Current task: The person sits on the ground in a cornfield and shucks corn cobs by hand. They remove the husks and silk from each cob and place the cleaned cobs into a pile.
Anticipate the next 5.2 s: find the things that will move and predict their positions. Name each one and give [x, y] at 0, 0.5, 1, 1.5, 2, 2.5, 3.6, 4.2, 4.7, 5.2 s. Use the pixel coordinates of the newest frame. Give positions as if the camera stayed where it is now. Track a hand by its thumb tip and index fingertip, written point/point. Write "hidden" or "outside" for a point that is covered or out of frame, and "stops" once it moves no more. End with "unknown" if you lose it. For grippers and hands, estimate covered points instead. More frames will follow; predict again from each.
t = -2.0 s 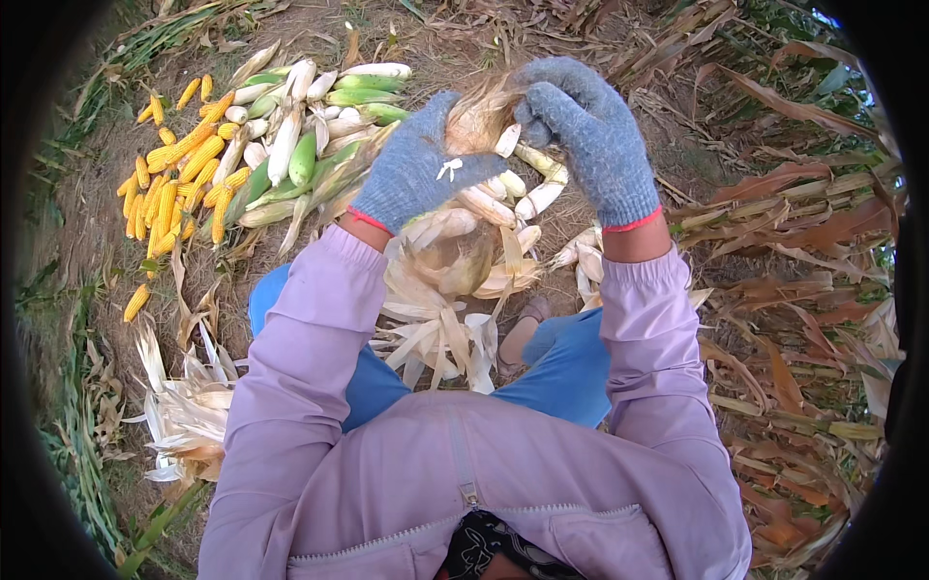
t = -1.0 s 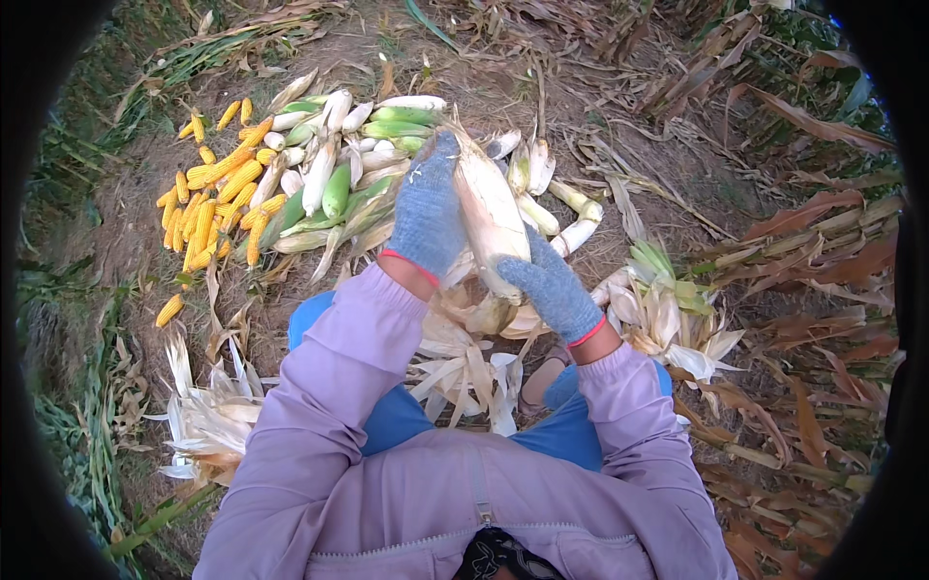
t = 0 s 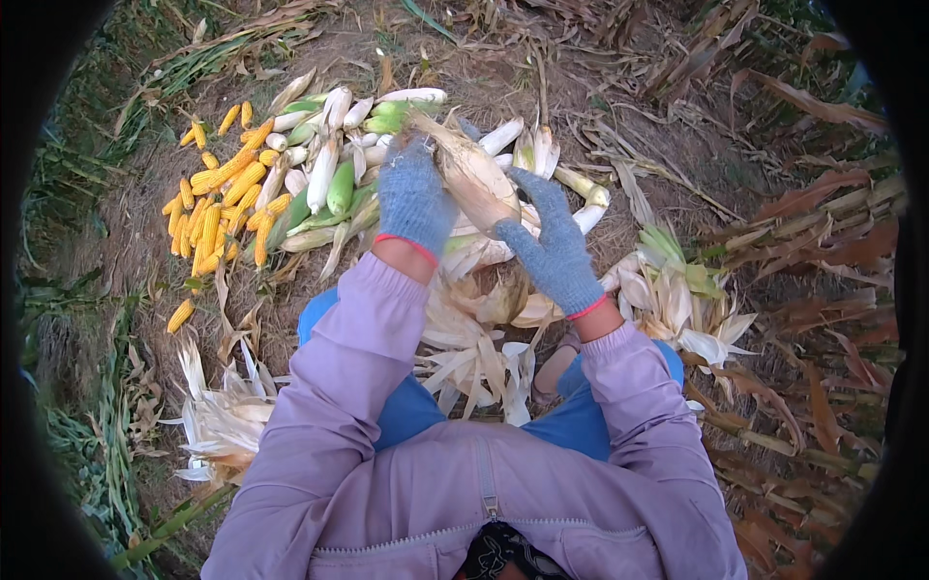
thick yellow corn cob: [473, 177] [518, 177] [560, 182] [558, 179] [488, 219] [493, 195] [516, 196] [511, 198] [540, 195] [584, 173]
pale corn husk bundle: hidden hidden hidden [511, 264] [504, 330] [448, 184] [493, 261] [489, 249] [496, 195] [477, 187]
left hand: [443, 153]/[446, 140] [432, 136]/[443, 137] [477, 152]/[490, 153] [425, 153]/[406, 145] [470, 175]/[473, 171] [429, 157]/[450, 145] [489, 160]/[490, 145] [479, 163]/[476, 152] [471, 163]/[491, 152] [419, 175]/[410, 154]
right hand: [499, 229]/[517, 173] [504, 210]/[498, 197] [579, 170]/[551, 160] [556, 170]/[562, 161] [479, 246]/[489, 201] [492, 224]/[512, 177] [511, 212]/[522, 182] [515, 213]/[528, 184] [509, 213]/[519, 195] [596, 169]/[590, 158]

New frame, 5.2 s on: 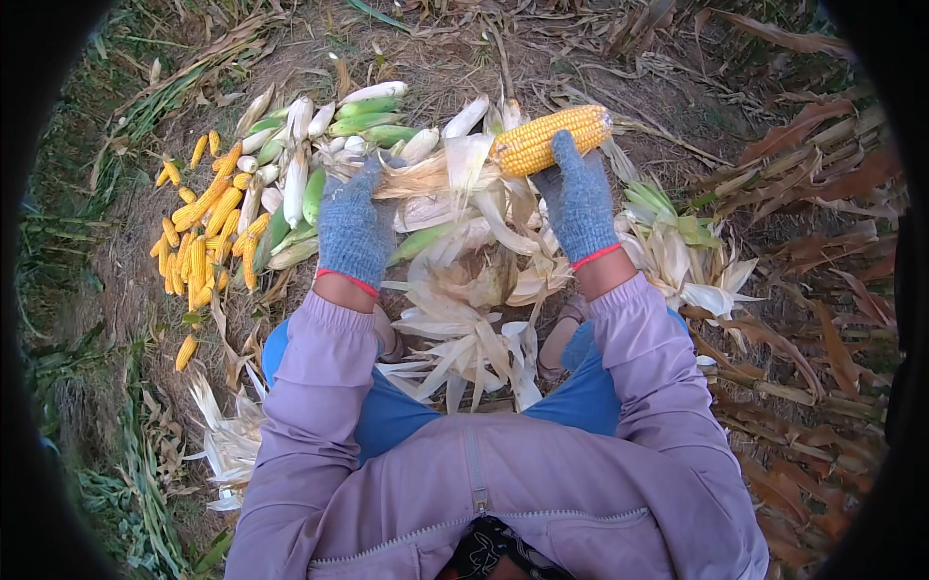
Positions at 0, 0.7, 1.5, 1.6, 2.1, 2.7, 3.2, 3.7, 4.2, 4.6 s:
thick yellow corn cob: [550, 141] [510, 155] [544, 161] [547, 162] [530, 170] [455, 168] [465, 197] [454, 190] [473, 169] [456, 187]
pale corn husk bundle: [436, 174] [469, 297] [501, 307] [504, 307] [506, 318] [497, 332] hidden hidden hidden hidden
left hand: [378, 172]/[368, 152] [517, 240]/[512, 192] [537, 235]/[530, 201] [537, 237]/[536, 205] [522, 325]/[538, 287] [455, 145]/[454, 137] [451, 163]/[468, 142] [449, 143]/[450, 139] [474, 154]/[432, 114] [413, 147]/[417, 133]
right hand: [562, 134]/[556, 124] [531, 159]/[514, 126] [531, 155]/[534, 135] [534, 157]/[534, 136] [548, 154]/[520, 135] [476, 218]/[510, 152] [491, 230]/[459, 213] [452, 245]/[483, 188] [474, 217]/[474, 191] [463, 253]/[474, 210]

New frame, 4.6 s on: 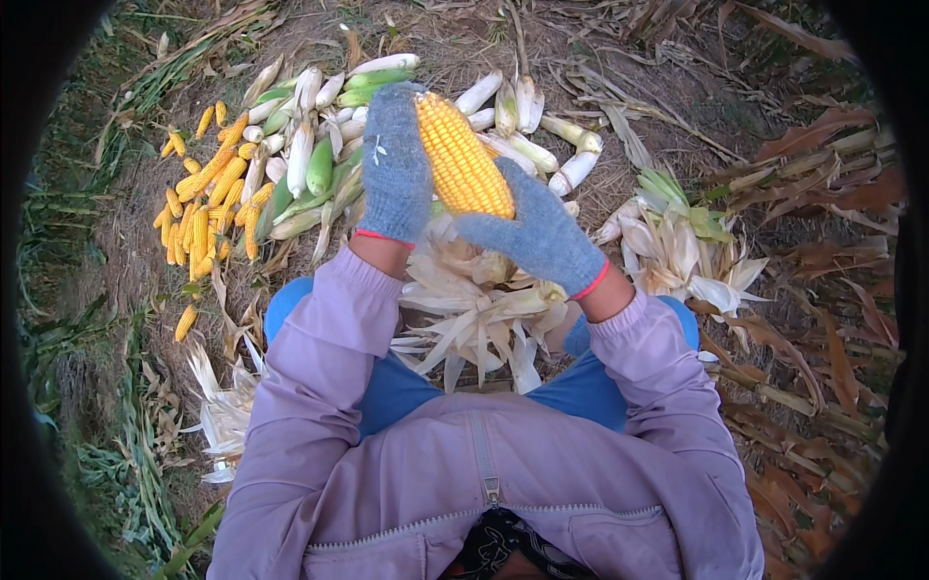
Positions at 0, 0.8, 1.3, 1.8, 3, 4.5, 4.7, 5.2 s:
thick yellow corn cob: [460, 157] [460, 168] [460, 171] [476, 175] [462, 173] [482, 167] [500, 151] [595, 154]
left hand: [416, 114]/[421, 99] [464, 133]/[446, 112] [405, 107]/[427, 87] [456, 115]/[452, 107] [414, 119]/[423, 106] [384, 127]/[398, 104] [420, 132]/[428, 119] [480, 272]/[484, 268]
right hand: [464, 226]/[479, 181] [463, 226]/[499, 160] [481, 210]/[476, 179] [470, 233]/[500, 165] [471, 228]/[483, 180] [501, 215]/[526, 148] [512, 193]/[541, 138] [603, 145]/[586, 146]

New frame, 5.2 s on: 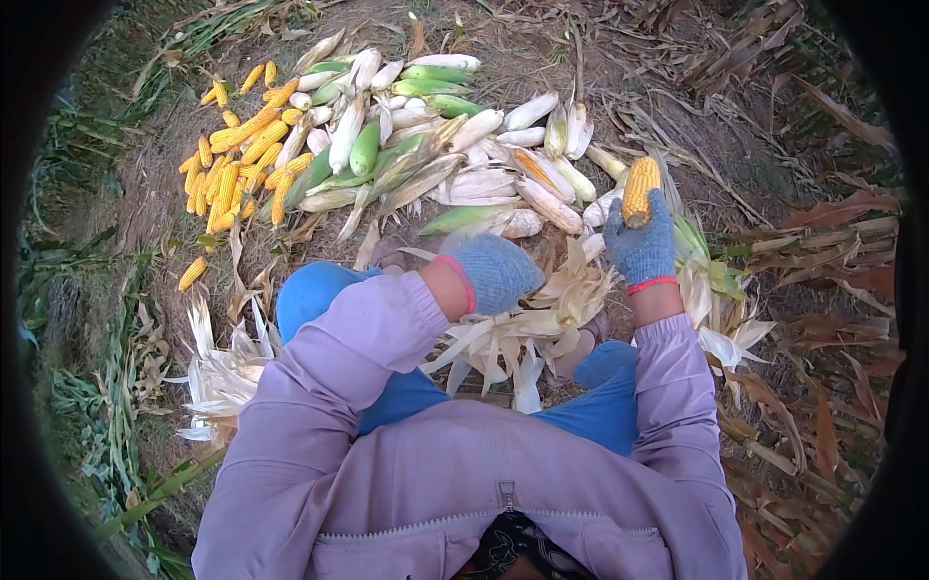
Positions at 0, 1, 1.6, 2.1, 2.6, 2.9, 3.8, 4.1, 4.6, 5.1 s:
pile of loose dry husks: [508, 326] [508, 326] [508, 326] [508, 326] [508, 326] [508, 326] [508, 326] [508, 326] [508, 326] [476, 322]
left hand: [516, 285]/[519, 282] [491, 172]/[508, 160] [511, 152]/[515, 150] [486, 158]/[494, 152] [481, 161]/[492, 154] [480, 160]/[492, 150] [506, 116]/[553, 151] [514, 131]/[541, 141] [439, 127]/[428, 108] [448, 136]/[443, 113]
right hand: [650, 186]/[633, 183] [617, 147]/[612, 130] unknown

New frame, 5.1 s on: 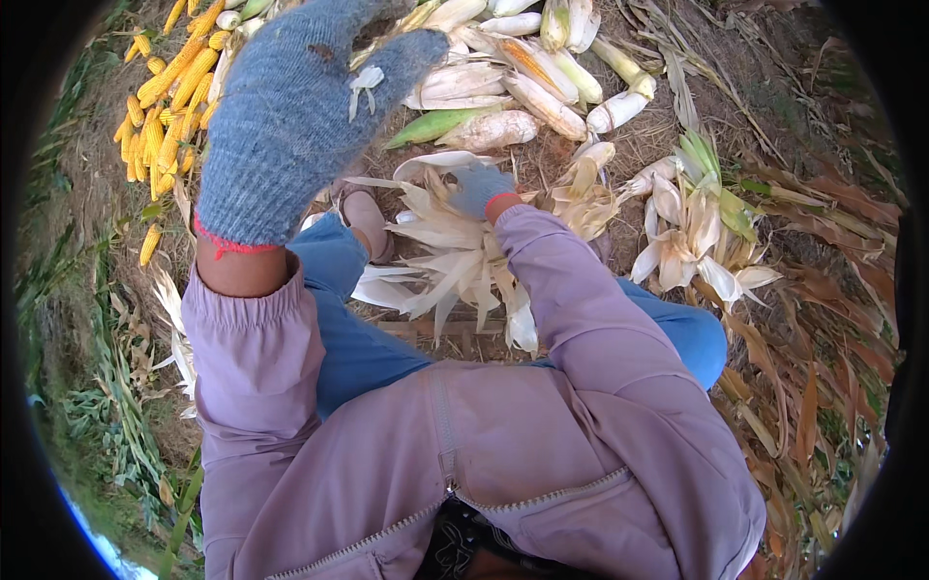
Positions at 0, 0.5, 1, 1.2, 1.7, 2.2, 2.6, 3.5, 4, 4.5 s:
tapered yellow corn cob: [491, 130] [491, 130] [482, 159] [483, 161] [497, 75] [558, 77] [578, 99] [562, 58] [634, 87] [698, 118]
pile of loose dry husks: [464, 254] [497, 286] stops
left hand: [423, 49]/[411, 6] [412, 33]/outside [449, 43]/outside [458, 51]/[437, 3] outside [540, 53]/outside [555, 65]/[575, 8] [527, 28]/[531, 5] [553, 20]/[570, 7] [520, 54]/[554, 56]
right hand: [455, 197]/[460, 182] [481, 168]/[483, 165] [515, 161]/[519, 145] [496, 190]/[508, 167] [502, 142]/[503, 114] [555, 167]/[565, 98] [591, 173]/[568, 119] [570, 153]/[633, 90] [602, 104]/[582, 79] [756, 116]/[721, 80]

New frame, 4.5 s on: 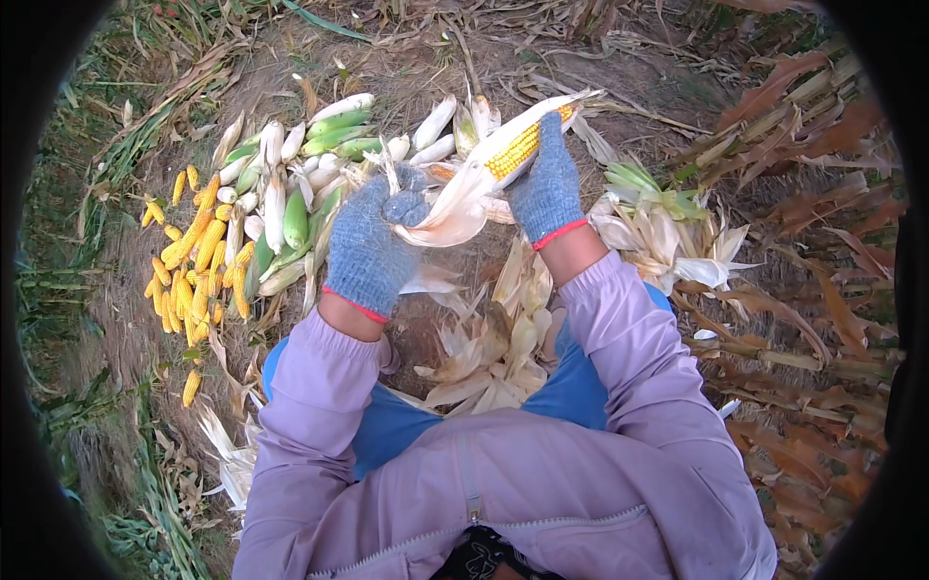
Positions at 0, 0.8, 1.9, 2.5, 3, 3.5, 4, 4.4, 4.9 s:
tapered yellow corn cob: [515, 148] [434, 222] [433, 220] [427, 186] [479, 149] [517, 130] [470, 151] [453, 147] [428, 139]
left hand: [379, 177]/[396, 170] [412, 181]/[401, 155] [406, 201]/[389, 167] [406, 185]/[385, 161] [349, 160]/[375, 145] [348, 163]/[321, 141] [481, 219]/[442, 163] [476, 212]/[453, 173] [456, 204]/[423, 169]
right hand: [551, 115]/[525, 112] [419, 221]/[425, 190] [431, 254]/[437, 182] [418, 223]/[446, 161] [499, 138]/[487, 133] [514, 129]/[536, 109] [477, 149]/[485, 130] [525, 136]/[523, 140] [497, 157]/[510, 122]

